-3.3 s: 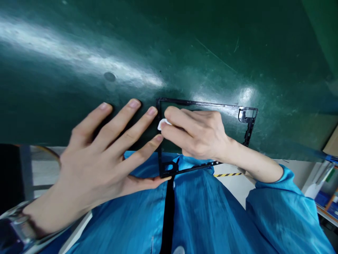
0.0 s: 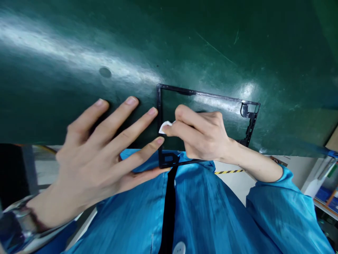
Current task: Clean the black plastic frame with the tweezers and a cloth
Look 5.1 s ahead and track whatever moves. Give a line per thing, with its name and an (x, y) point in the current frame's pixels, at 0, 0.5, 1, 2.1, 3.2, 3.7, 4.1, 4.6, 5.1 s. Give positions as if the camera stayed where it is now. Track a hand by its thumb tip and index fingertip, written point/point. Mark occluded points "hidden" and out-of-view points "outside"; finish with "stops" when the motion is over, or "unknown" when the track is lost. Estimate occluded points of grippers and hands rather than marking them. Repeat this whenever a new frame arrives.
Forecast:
black plastic frame: (206, 128) (206, 127) (205, 127) (212, 133) stops
small white cloth: (165, 127) (162, 122) (165, 121) hidden hidden (169, 97) (186, 117) (192, 144) (195, 193)
tweezers with pink end: hidden hidden hidden hidden hidden (179, 94) (202, 106) hidden hidden
right hand: (175, 124)/(169, 132) (169, 124)/(175, 132) (171, 119)/(170, 124) unknown

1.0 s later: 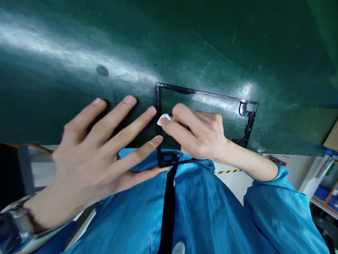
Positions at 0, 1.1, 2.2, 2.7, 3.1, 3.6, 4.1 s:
black plastic frame: (204, 126) (211, 132) stops
small white cloth: (164, 119) hidden hidden (168, 96) (185, 116) (191, 142) (195, 191)
tweezers with pink end: hidden hidden hidden (178, 93) (201, 104) hidden hidden

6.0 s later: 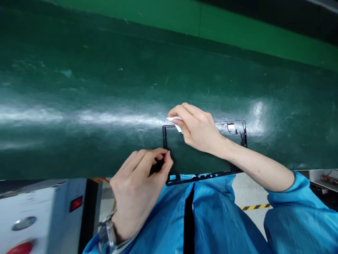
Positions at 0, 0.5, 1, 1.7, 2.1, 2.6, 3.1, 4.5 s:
black plastic frame: (205, 151) (205, 151) (205, 151) (216, 128) (216, 127) (210, 121) (212, 120) (211, 116)
small white cloth: (176, 123) (176, 122) (175, 123) (195, 130) (193, 136) (185, 143) (178, 148) hidden
left hand: (166, 155)/(166, 155) (158, 158)/(154, 157) unknown
right hand: (173, 118)/(170, 119) (173, 117)/(170, 118) (175, 118)/(170, 119) (193, 123)/(191, 125) (196, 134)/(192, 133) (197, 141)/(189, 145) (185, 145)/(186, 154) (177, 141)/(186, 152)

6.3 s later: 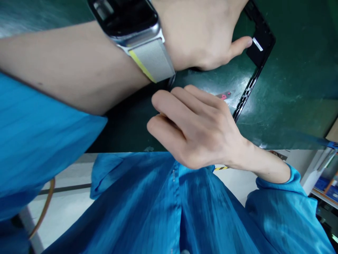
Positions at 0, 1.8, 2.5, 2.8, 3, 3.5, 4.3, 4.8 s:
black plastic frame: hidden (211, 120) (209, 130) (208, 130) (208, 130) (207, 134) stops
tweezers with pink end: (223, 97) hidden (217, 91) (216, 87) (213, 75) (215, 79) (219, 84) (212, 71)

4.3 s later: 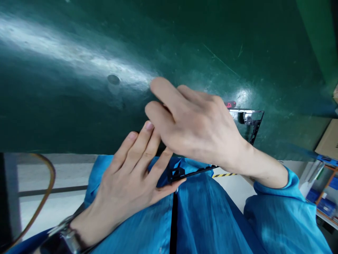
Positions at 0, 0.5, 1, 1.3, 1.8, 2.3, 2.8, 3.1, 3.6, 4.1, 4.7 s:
small white cloth: hidden hidden (169, 117) (169, 118) (170, 119) (171, 120) (172, 124) (173, 126) (174, 129) hidden hidden
tweezers with pink end: (230, 105) (226, 96) (233, 101) (230, 106) (227, 101) (228, 107) (229, 113) (227, 116) (229, 118) (231, 119) (227, 115)
left hand: (185, 177)/(175, 142) (187, 180)/(175, 141) (186, 181)/(174, 141) (186, 181)/(175, 141) (186, 186)/(173, 143) (185, 184)/(176, 143) (185, 185)/(175, 144) (186, 186)/(175, 143) (179, 175)/(176, 143) (176, 173)/(173, 146) (175, 175)/(173, 150)
right hand: (170, 98)/(170, 123) (164, 98)/(177, 123) (182, 98)/(182, 121) (169, 104)/(180, 127) (169, 111)/(176, 128) (186, 104)/(171, 122) (171, 112)/(172, 128) (167, 120)/(163, 129) (183, 132)/(173, 127) (179, 113)/(172, 130) (168, 123)/(172, 138)

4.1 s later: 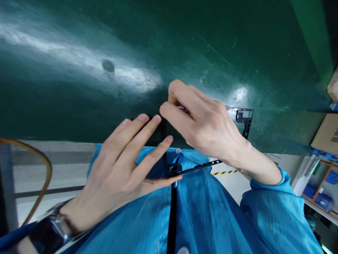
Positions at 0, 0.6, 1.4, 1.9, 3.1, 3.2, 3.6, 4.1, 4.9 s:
small white cloth: hidden hidden hidden hidden hidden (162, 111) (163, 120) (162, 109) (173, 115)
left hand: (175, 166)/(171, 137) (174, 167)/(170, 140) (175, 173)/(167, 144) (171, 170)/(167, 141) (171, 171)/(165, 143) (172, 171)/(163, 144) (171, 170)/(167, 143) (169, 169)/(166, 141) (168, 168)/(167, 141)
right hand: (175, 100)/(169, 121) (164, 110)/(169, 129) (163, 110)/(174, 132) (176, 97)/(170, 119) (165, 103)/(171, 127) (165, 105)/(172, 129) (167, 118)/(176, 127) (170, 103)/(172, 124) (181, 116)/(175, 120)

